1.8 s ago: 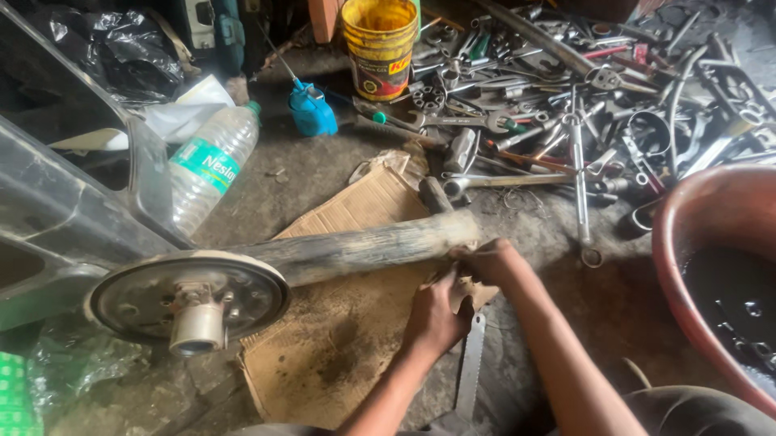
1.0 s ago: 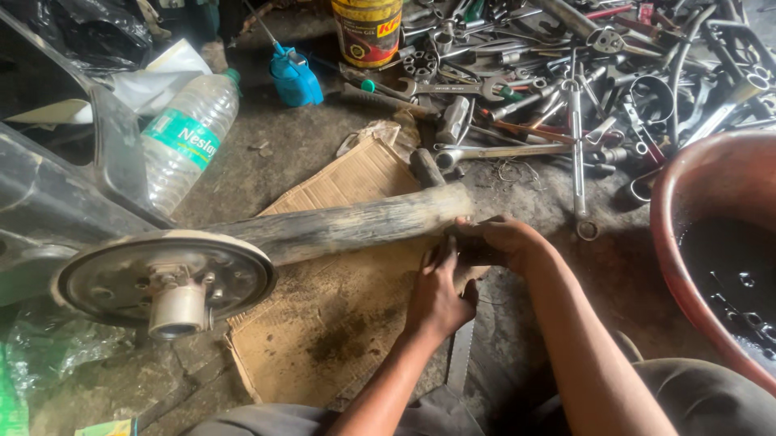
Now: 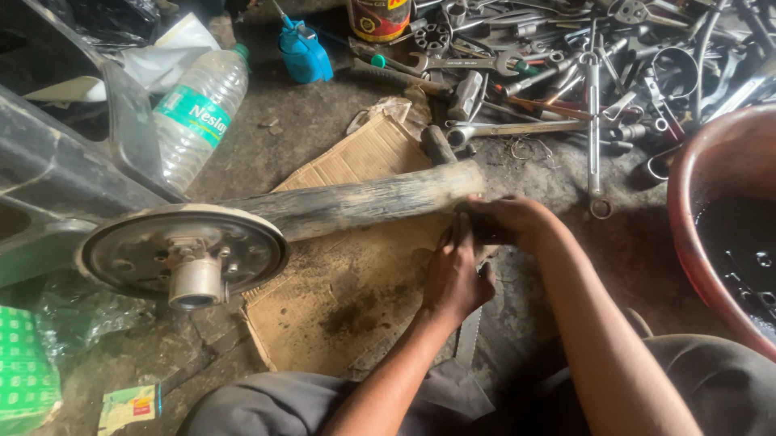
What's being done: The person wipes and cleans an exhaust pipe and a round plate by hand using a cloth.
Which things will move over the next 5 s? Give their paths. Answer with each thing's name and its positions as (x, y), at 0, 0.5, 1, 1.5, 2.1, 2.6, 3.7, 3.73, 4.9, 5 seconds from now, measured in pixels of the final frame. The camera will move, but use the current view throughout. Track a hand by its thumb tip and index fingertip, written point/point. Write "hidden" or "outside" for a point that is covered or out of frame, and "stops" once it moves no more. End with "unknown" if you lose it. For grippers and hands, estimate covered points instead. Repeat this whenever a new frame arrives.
dark strip of abrasive cloth: (478, 225) (483, 227) (483, 210) (458, 226) (464, 237) (477, 247) (475, 237) (476, 237) (486, 227) (480, 227)
left hand: (486, 264)/(459, 207) (493, 262)/(462, 208) (460, 259)/(478, 216) (449, 237)/(454, 219) (450, 241)/(446, 221) (410, 200)/(405, 168) (388, 241)/(370, 180) (388, 240)/(369, 180) (370, 231)/(369, 177) (371, 232)/(370, 176)
right hand: (470, 195)/(469, 215) (485, 195)/(474, 208) (506, 190)/(508, 208) (467, 219)/(494, 219) (478, 197)/(461, 215) (457, 225)/(462, 228) (467, 192)/(468, 217) (468, 190)/(469, 218) (487, 191)/(474, 222) (474, 195)/(470, 225)

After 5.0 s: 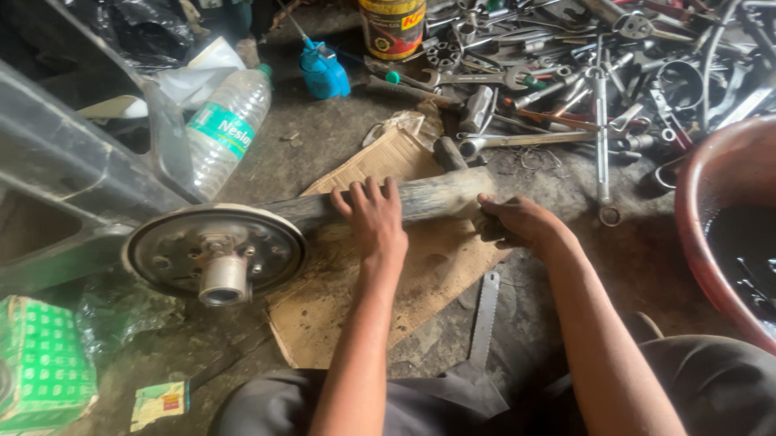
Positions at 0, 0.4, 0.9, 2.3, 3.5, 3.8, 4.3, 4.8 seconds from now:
left hand: (386, 231)/(386, 178) (389, 233)/(387, 181) (388, 232)/(388, 180) (397, 237)/(391, 181) (484, 269)/(486, 224) (459, 250)/(455, 218) (394, 230)/(394, 170) (404, 238)/(395, 177)
right hand: (484, 197)/(480, 225) (477, 198)/(489, 231) (470, 212)/(484, 233) (480, 207)/(473, 219) (464, 220)/(476, 237) (461, 213)/(478, 235) (475, 227)/(481, 232) (471, 228)/(471, 233)

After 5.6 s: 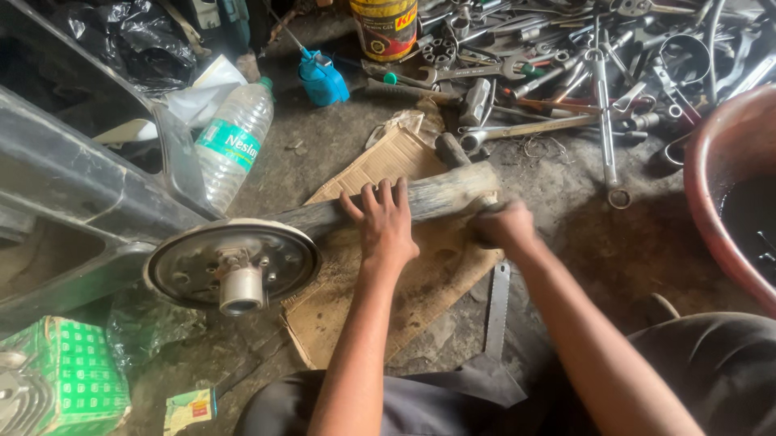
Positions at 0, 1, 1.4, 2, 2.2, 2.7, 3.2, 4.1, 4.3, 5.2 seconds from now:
metal pipe with round plate: (346, 214) (343, 214) (346, 214) (344, 214) (345, 214) (342, 213) (341, 207) (370, 227) (362, 224) (368, 232)
dark strip of abrasive cloth: (485, 225) (490, 213) (492, 225) (458, 199) (468, 189) (464, 210) (518, 152) (577, 167) (571, 160) (557, 158)
left hand: (406, 253)/(397, 178) (412, 248)/(397, 176) (412, 247)/(400, 178) (399, 233)/(396, 178) (401, 231)/(397, 177) (392, 227)/(395, 178) (386, 209)/(387, 176) (423, 254)/(414, 218) (422, 251)/(421, 194) (412, 230)/(422, 203)
right hand: (475, 221)/(484, 228) (502, 216)/(492, 211) (483, 225)/(481, 227) (442, 240)/(468, 192) (462, 231)/(481, 179) (439, 240)/(475, 200) (524, 168)/(521, 173) (581, 193)/(574, 188) (573, 183)/(563, 180) (573, 174)/(564, 175)

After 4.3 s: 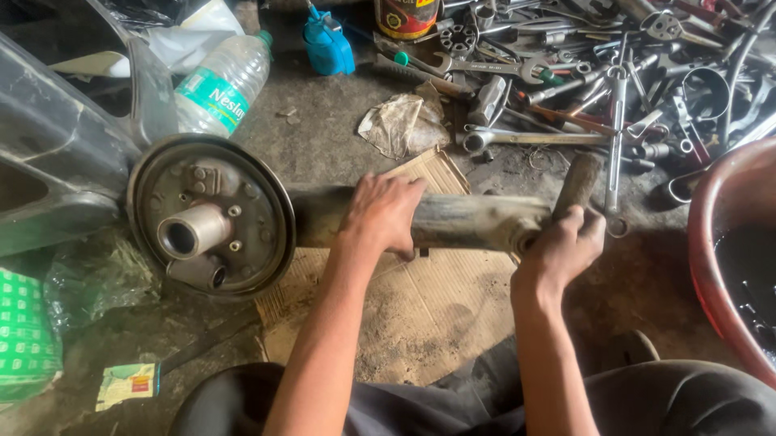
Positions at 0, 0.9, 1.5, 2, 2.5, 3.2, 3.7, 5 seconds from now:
metal pipe with round plate: (347, 218) (352, 227) (345, 241) (354, 232) stops
dark strip of abrasive cloth: (577, 187) (563, 182) (573, 203) (499, 232) (494, 210) (503, 225) (503, 228) (504, 234)
left hand: (407, 256)/(414, 196) (399, 232)/(414, 205) (414, 269)/(423, 207) (395, 235)/(430, 203) (410, 250)/(427, 197) (419, 229)/(441, 195) (403, 240)/(427, 200) (402, 240)/(427, 198)
right hand: (576, 210)/(566, 205) (577, 201)/(567, 200) (561, 215)/(564, 195) (479, 282)/(505, 238) (462, 269)/(494, 198) (469, 298)/(510, 223) (458, 286)/(507, 216) (494, 272)/(499, 239)

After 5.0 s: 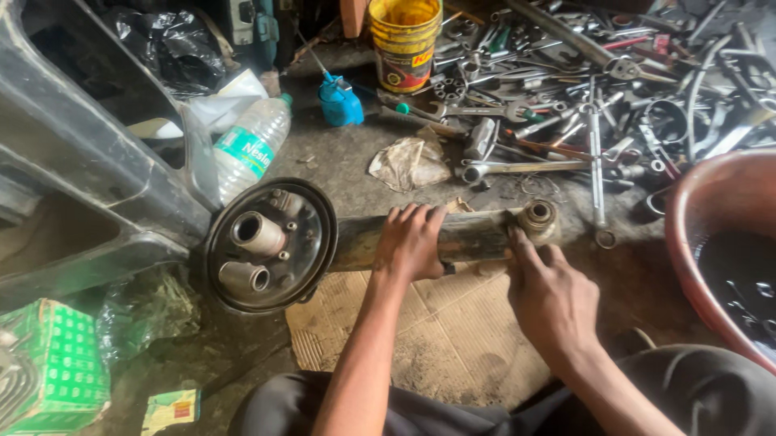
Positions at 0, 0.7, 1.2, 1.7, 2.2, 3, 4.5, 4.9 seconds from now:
dark strip of abrasive cloth: (514, 226) (512, 223) (511, 235) (571, 271) (532, 274) (561, 224) (567, 217) (564, 217)
right hand: (509, 258)/(510, 231) (524, 252)/(521, 241) (516, 266)/(516, 243) (598, 276)/(590, 248) (544, 267)/(529, 255) (563, 246)/(560, 232) (564, 246)/(557, 203) (555, 246)/(553, 213)

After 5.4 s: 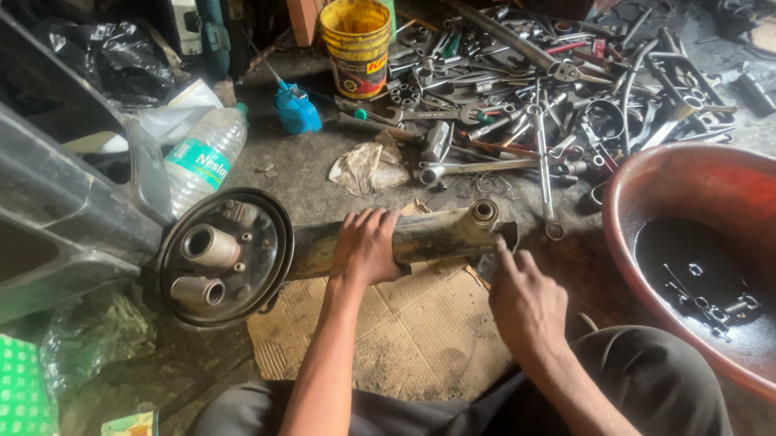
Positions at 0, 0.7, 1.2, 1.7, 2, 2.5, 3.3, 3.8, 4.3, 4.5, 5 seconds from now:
dark strip of abrasive cloth: (507, 235) (511, 242) (511, 217) (513, 234) (510, 233) (514, 239) (497, 253) (503, 253) (500, 247) (468, 258) (503, 248)
left hand: (390, 261)/(394, 207) (388, 253)/(397, 203) (382, 231)/(403, 208) (373, 250)/(390, 211) (376, 240)/(393, 212) (377, 247)/(394, 210) (379, 262)/(391, 214) stops
right hand: (501, 276)/(503, 240) (502, 272)/(502, 234) (512, 249)/(499, 223) (521, 276)/(503, 237) (508, 271)/(498, 227) (496, 279)/(526, 226) (498, 257)/(489, 272) (510, 252)/(493, 276) (505, 253)/(487, 275) (469, 261)/(473, 273) (505, 251)/(487, 272)

